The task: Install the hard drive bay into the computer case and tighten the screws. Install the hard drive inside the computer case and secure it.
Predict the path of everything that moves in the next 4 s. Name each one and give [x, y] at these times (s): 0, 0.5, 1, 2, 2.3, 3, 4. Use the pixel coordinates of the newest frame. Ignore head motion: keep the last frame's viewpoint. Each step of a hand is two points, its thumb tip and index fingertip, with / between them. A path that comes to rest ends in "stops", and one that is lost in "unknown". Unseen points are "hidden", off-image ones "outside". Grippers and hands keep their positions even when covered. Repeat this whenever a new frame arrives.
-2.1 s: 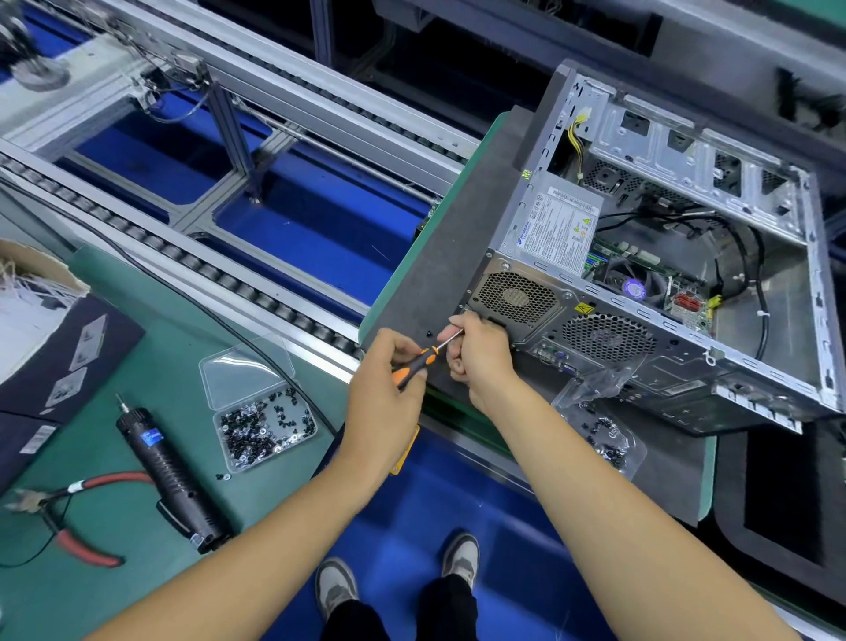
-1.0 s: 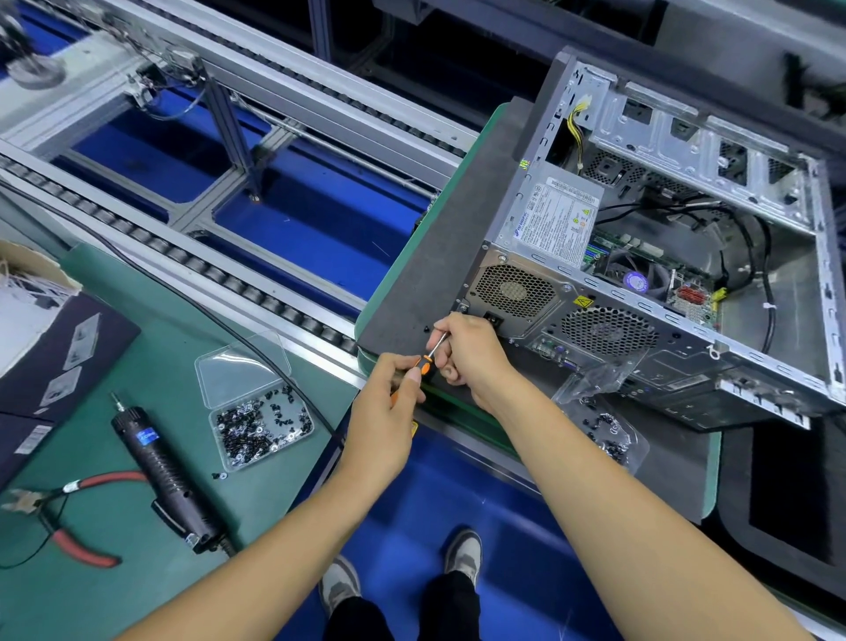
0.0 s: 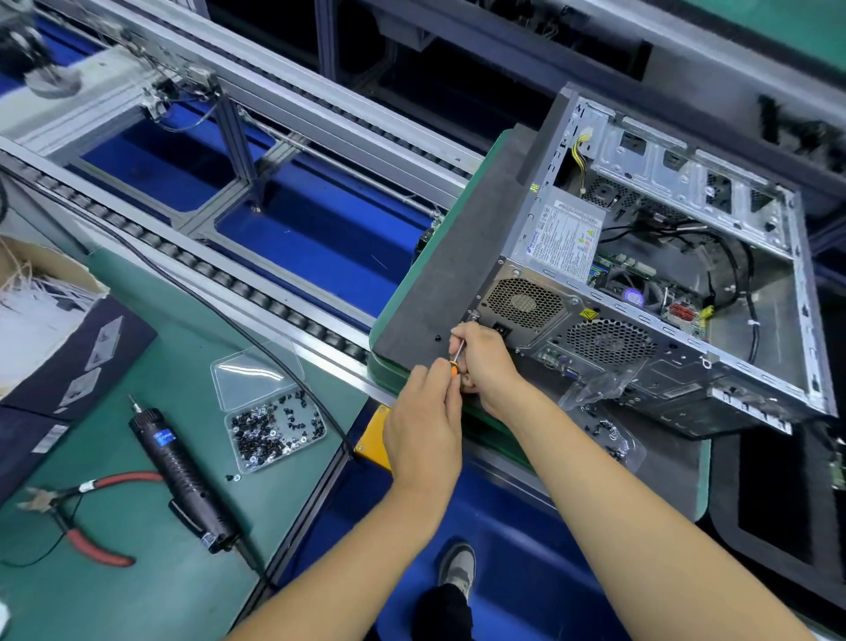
orange and black screwdriver: [453, 367] [450, 369] [452, 370] [450, 367] [451, 368] [530, 314] [679, 263]
left hand: [454, 379]/[448, 397] [450, 380]/[442, 395] [445, 373]/[435, 395] [440, 373]/[438, 389] [459, 377]/[451, 394] [446, 344]/[447, 328] [647, 419]/[660, 424]
right hand: [457, 334]/[455, 351] [458, 335]/[456, 351] [459, 336]/[456, 350] [460, 335]/[457, 349] [460, 333]/[456, 351] [507, 225]/[519, 247] [745, 258]/[754, 255]

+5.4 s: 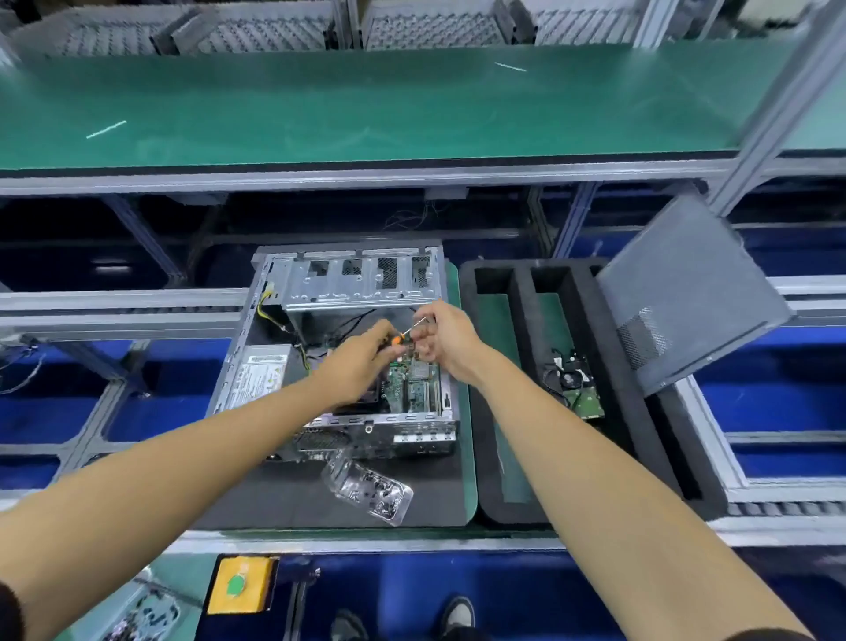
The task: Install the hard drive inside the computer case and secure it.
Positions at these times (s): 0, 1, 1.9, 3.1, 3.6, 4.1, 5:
orange and black screwdriver: [397, 340] [431, 332] [419, 317] [253, 298] [260, 309] [278, 298] [313, 314]
hard drive: [579, 391] [574, 370] [580, 274] [334, 304] [343, 305] [365, 315] [351, 306]
left hand: [402, 347]/[391, 347] [438, 332]/[429, 345] [424, 318]/[422, 335] [310, 313]/[281, 310] [294, 305]/[277, 308] [329, 329]/[298, 307] [334, 305]/[336, 312]
right hand: [424, 317]/[418, 321] [587, 396]/[583, 394] [601, 239]/[594, 229] [388, 298]/[384, 285] [389, 338]/[371, 319] [382, 351]/[366, 355] [339, 347]/[339, 334]

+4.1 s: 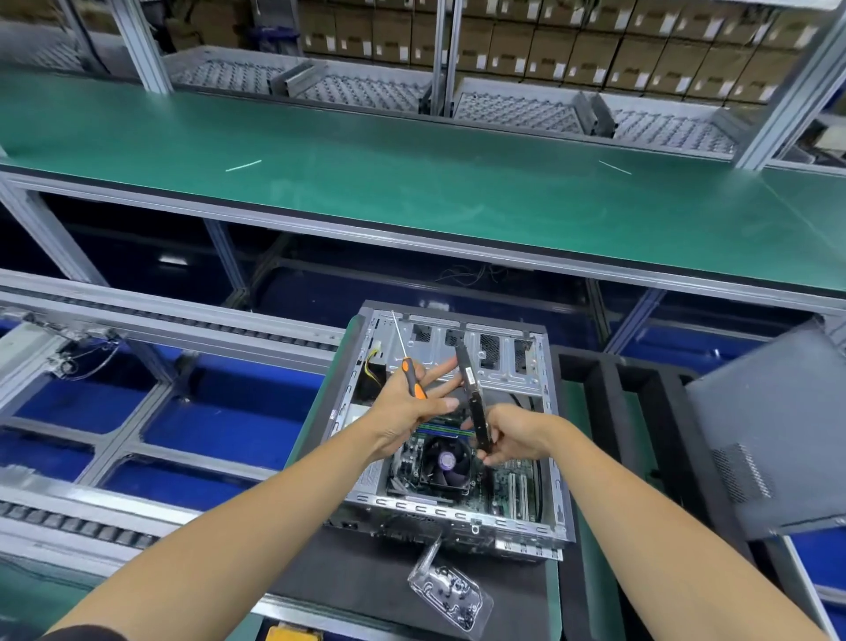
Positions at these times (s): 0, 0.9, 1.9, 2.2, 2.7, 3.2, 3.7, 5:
orange and black screwdriver: [408, 369] [432, 388] [433, 390] [433, 387] [442, 395] [444, 389] [448, 392] [425, 364]
hard drive: [472, 394] [469, 386] [490, 427] [496, 421] [507, 421] [509, 407] [501, 399] [502, 401]
left hand: [453, 410]/[426, 382] [457, 385]/[453, 389] [470, 410]/[460, 398] [477, 402]/[458, 395] [490, 406]/[467, 400] [483, 394]/[468, 395] [447, 400]/[446, 404] [427, 371]/[430, 342]
right hand: [488, 437]/[465, 435] [455, 429]/[447, 410] [500, 433]/[511, 419] [499, 448]/[510, 428] [508, 439]/[506, 439] [505, 417]/[511, 414] [501, 408]/[511, 402] [506, 405]/[512, 400]

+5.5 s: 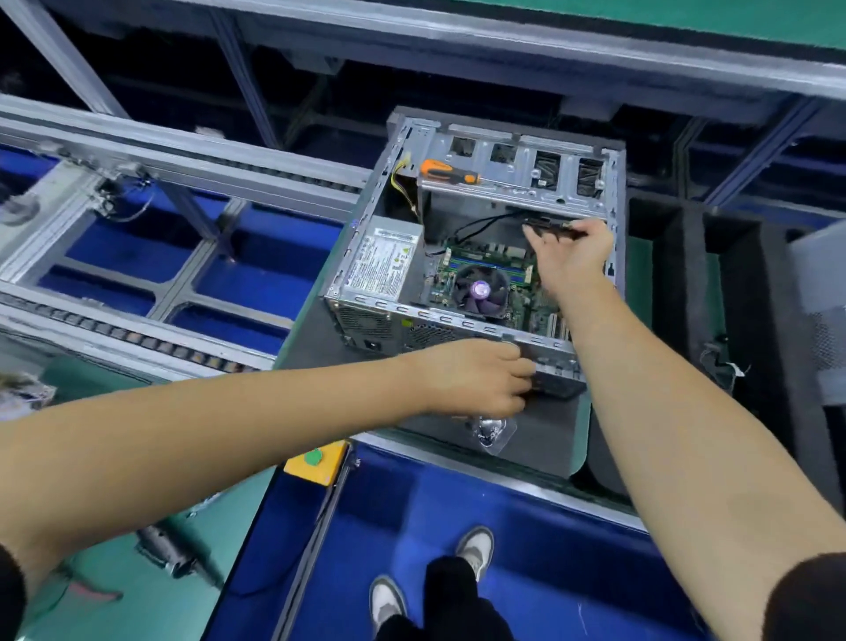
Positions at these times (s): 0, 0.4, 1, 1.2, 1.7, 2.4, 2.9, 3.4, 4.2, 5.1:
left hand: [481, 398]/[474, 409] [479, 404]/[496, 404] [480, 403]/[490, 407] [457, 407]/[480, 410] [456, 417]/[460, 414] [449, 401]/[478, 399] [467, 421]/[479, 410] [472, 417]/[474, 410] [496, 404]/[495, 418] [495, 399]/[494, 399]

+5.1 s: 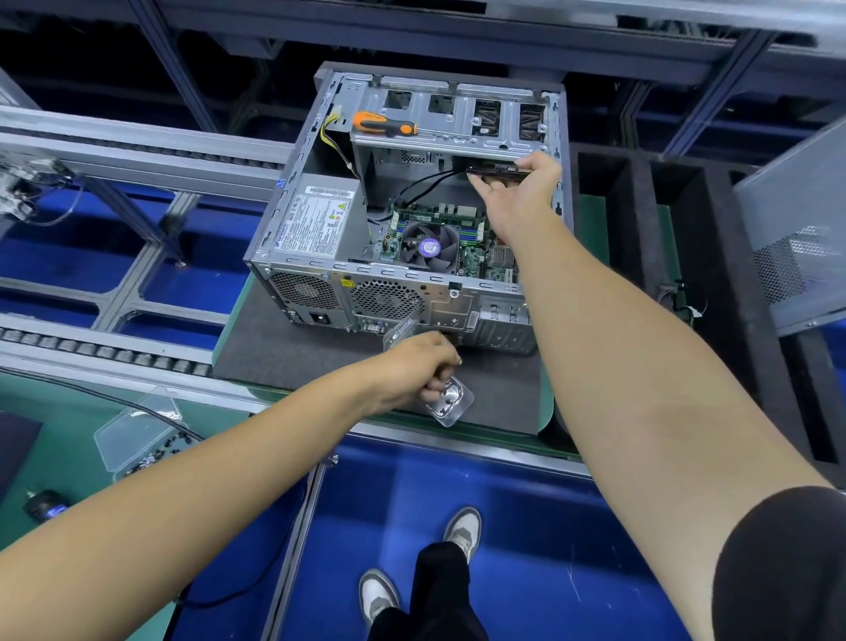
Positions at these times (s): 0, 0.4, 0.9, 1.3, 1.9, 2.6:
left hand: [453, 360]/[451, 358] [439, 351]/[447, 349] [419, 375]/[433, 368] [422, 381]/[438, 373] [436, 381]/[439, 375] [345, 351]/[343, 349]

